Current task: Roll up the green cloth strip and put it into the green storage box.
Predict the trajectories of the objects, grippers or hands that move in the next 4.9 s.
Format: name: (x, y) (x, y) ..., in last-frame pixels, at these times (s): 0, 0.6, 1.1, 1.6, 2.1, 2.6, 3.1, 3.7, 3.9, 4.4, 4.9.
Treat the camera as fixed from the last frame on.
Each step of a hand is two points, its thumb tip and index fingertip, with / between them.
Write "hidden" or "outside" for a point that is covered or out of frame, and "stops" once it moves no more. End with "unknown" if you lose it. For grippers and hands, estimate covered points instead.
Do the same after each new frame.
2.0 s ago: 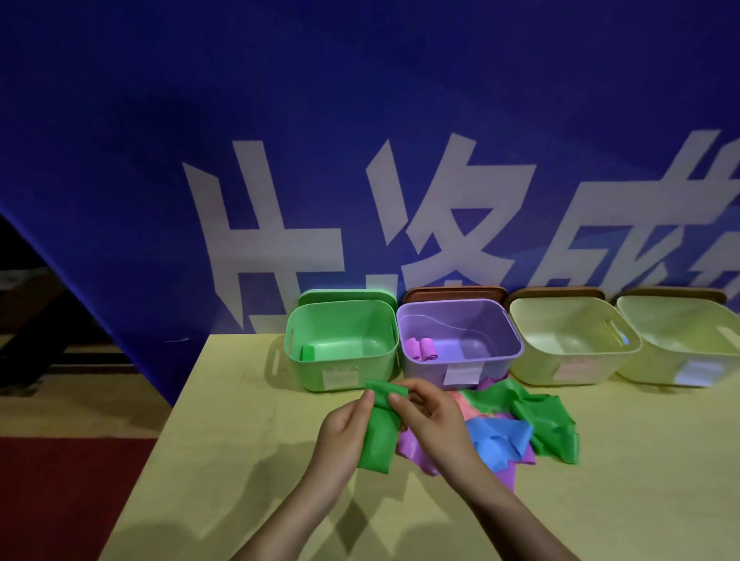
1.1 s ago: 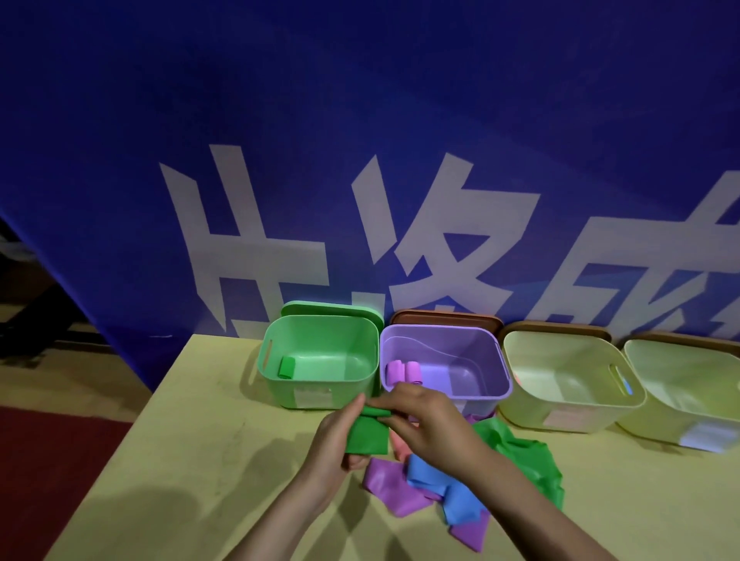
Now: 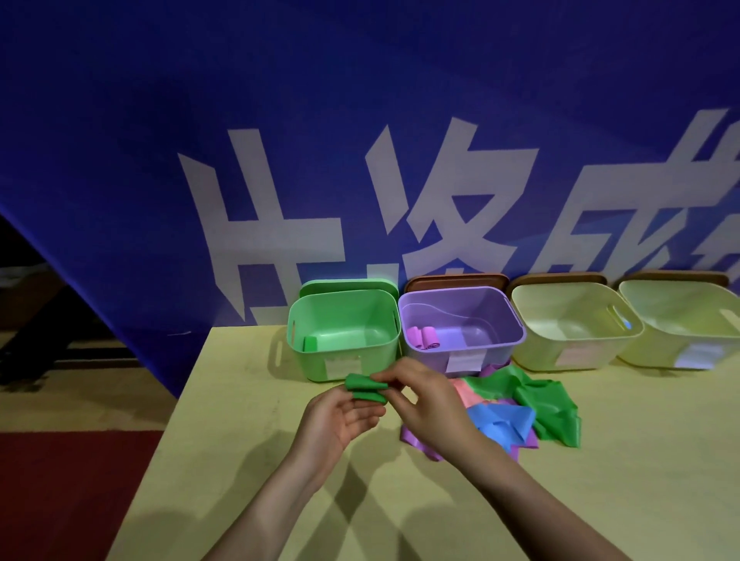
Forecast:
green cloth strip: (365, 387) (396, 355) (421, 345) (390, 360) (380, 373) (335, 323) (324, 341) (320, 346) (319, 345) (322, 342) (325, 342)
left hand: (353, 390)/(373, 389) (385, 360)/(399, 349) (410, 349)/(417, 351) (383, 370)/(384, 377) (370, 377)/(370, 376) (311, 319)/(317, 315) (289, 324)/(295, 325) (289, 321)/(295, 322) stops
right hand: (383, 386)/(373, 378) (400, 360)/(402, 356) (428, 348)/(439, 357) (396, 363)/(397, 349) (379, 372)/(390, 371) (339, 324)/(343, 319) (330, 342)/(332, 343) (322, 345)/(323, 341) (322, 342)/(326, 343) (325, 341)/(331, 340) (329, 330)/(339, 336)

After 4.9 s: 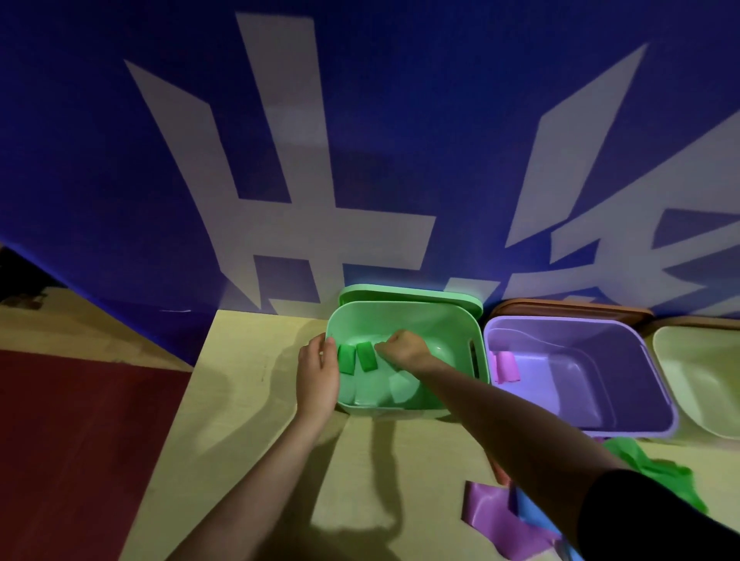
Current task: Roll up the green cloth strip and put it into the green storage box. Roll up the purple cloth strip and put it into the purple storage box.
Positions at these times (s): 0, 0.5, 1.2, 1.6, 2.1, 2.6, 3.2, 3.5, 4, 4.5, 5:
purple cloth strip: (503, 523) (503, 523) (494, 506) (498, 494) (669, 482) outside outside outside outside outside outside
left hand: (328, 337)/(334, 338) (348, 405)/(351, 389) (498, 543)/outside (494, 522)/(510, 536) (651, 449)/(676, 467) outside outside outside outside outside outside
right hand: (374, 344)/(389, 358) (511, 394)/(510, 410) (547, 551)/(534, 520) (546, 531)/(544, 532) (737, 460)/outside outside outside outside outside outside outside

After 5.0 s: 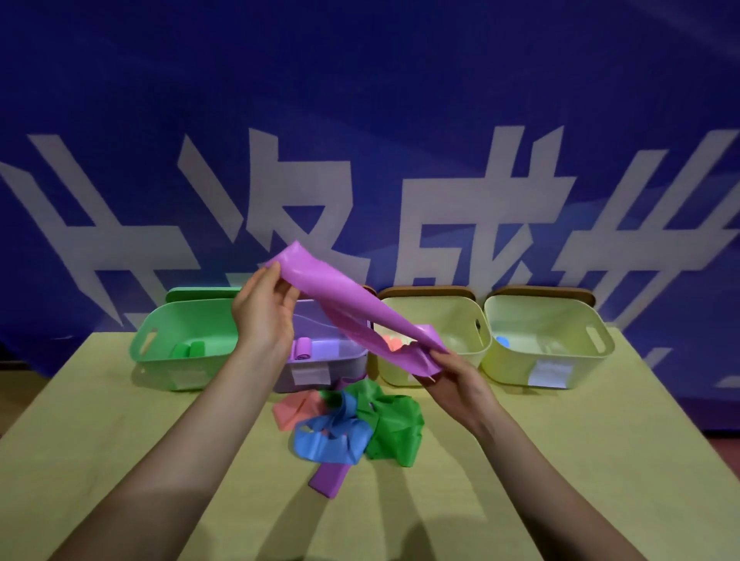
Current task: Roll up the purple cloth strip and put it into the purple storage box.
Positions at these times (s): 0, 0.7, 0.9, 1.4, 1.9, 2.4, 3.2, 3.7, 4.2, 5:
purple cloth strip: (353, 304) (364, 349) (363, 337) (378, 336) (393, 369) (392, 331) (368, 323) (337, 335) (342, 338) (381, 380)
left hand: (285, 268)/(283, 261) (284, 306)/(286, 307) (280, 300)/(282, 304) (343, 276)/(348, 275) (377, 309)/(385, 312) (381, 287)/(390, 289) (344, 265)/(369, 257) (261, 241)/(280, 235) (264, 259)/(282, 254) (388, 305)/(407, 300)
right hand: (421, 354)/(409, 344) (432, 363)/(435, 382) (435, 347)/(447, 372) (433, 387)/(439, 366) (406, 310)/(407, 306) (404, 286)/(398, 290) (372, 299)/(377, 330) (369, 391)/(378, 402) (414, 395)/(422, 410) (403, 322)/(401, 327)

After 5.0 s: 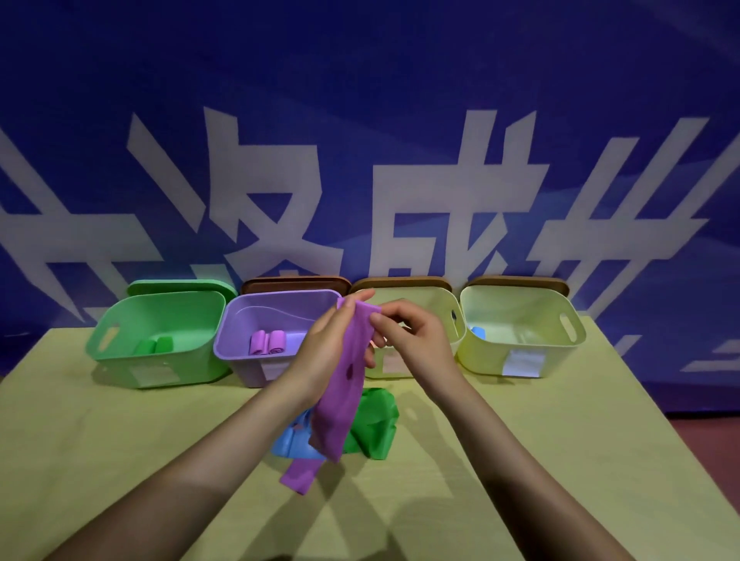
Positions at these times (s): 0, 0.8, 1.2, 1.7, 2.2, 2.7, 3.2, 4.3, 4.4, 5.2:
purple cloth strip: (346, 376) (338, 375) (315, 376) (314, 379) (341, 406) (353, 376) (340, 370) (342, 387) (346, 390) (368, 395)
left hand: (354, 298)/(375, 292) (331, 317)/(355, 322) (313, 325)/(336, 326) (315, 333)/(338, 327) (326, 340)/(350, 339) (339, 316)/(363, 323) (330, 324)/(349, 327) (338, 314)/(340, 336) (345, 309)/(355, 324) (361, 330)/(384, 336)
right hand: (370, 316)/(367, 321) (363, 316)/(344, 307) (347, 319)/(331, 313) (347, 327)/(330, 323) (364, 339)/(348, 331) (365, 320)/(357, 322) (348, 326)/(347, 330) (351, 328)/(356, 333) (358, 325)/(360, 329) (384, 332)/(376, 323)

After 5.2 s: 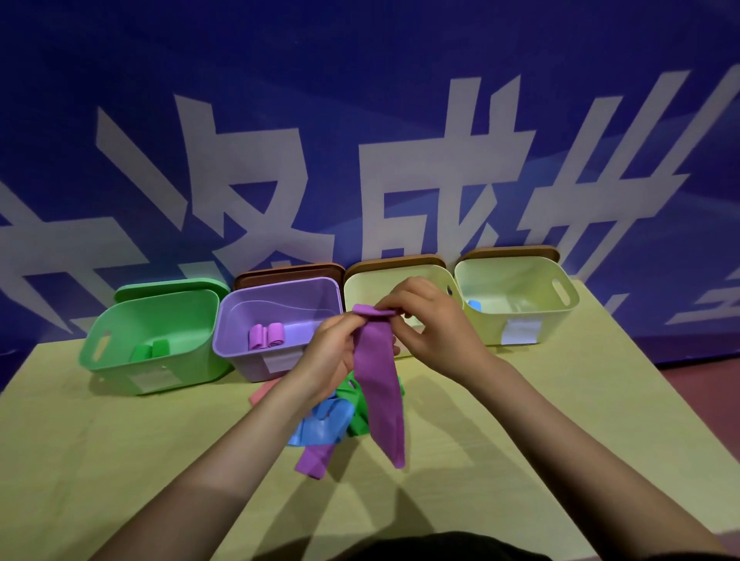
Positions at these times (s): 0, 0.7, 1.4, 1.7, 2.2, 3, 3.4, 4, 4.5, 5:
purple cloth strip: (378, 376) (375, 373) (373, 366) (371, 354) (346, 376) (371, 353) (364, 365) (320, 375) (337, 403) (375, 419)
left hand: (364, 313)/(388, 316) (361, 320)/(375, 322) (365, 326)/(377, 321) (362, 325)/(361, 338) (339, 337)/(352, 335) (368, 332)/(377, 322) (358, 313)/(370, 324) (319, 337)/(319, 358) (308, 346)/(344, 349) (361, 378)/(376, 373)
right hand: (388, 312)/(379, 304) (373, 323)/(376, 330) (379, 323)/(373, 319) (368, 332)/(377, 334) (360, 319)/(344, 301) (373, 331)/(380, 334) (366, 333)/(377, 336) (338, 326)/(337, 340) (355, 362)/(336, 349) (375, 355)/(387, 372)

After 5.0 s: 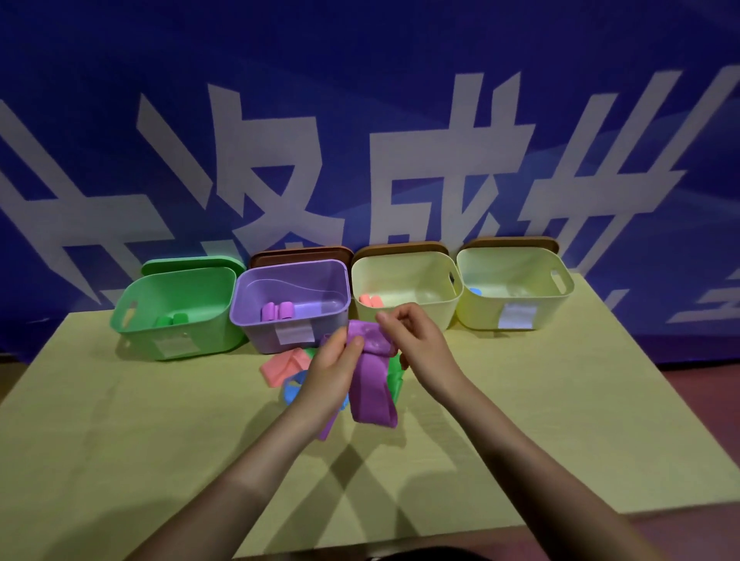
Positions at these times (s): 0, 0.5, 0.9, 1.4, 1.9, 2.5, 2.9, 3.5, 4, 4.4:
purple cloth strip: (372, 370) (374, 375) (366, 359) (362, 364) (337, 347) (332, 307) (343, 292) (342, 289) (343, 287) (309, 331)
left hand: (361, 335)/(376, 331) (361, 328)/(379, 327) (360, 310)/(375, 312) (362, 317)/(371, 324) (330, 305)/(344, 316) (323, 263)/(346, 275) (337, 272)/(345, 277) (334, 269)/(339, 280) (339, 282)/(349, 294) (287, 290)/(316, 317)
right hand: (374, 314)/(385, 331) (371, 320)/(387, 350) (366, 315)/(370, 338) (370, 325)/(365, 344) (347, 319)/(339, 326) (345, 283)/(332, 268) (355, 264)/(349, 251) (341, 269)/(348, 281) (348, 269)/(343, 271) (316, 315)/(302, 300)

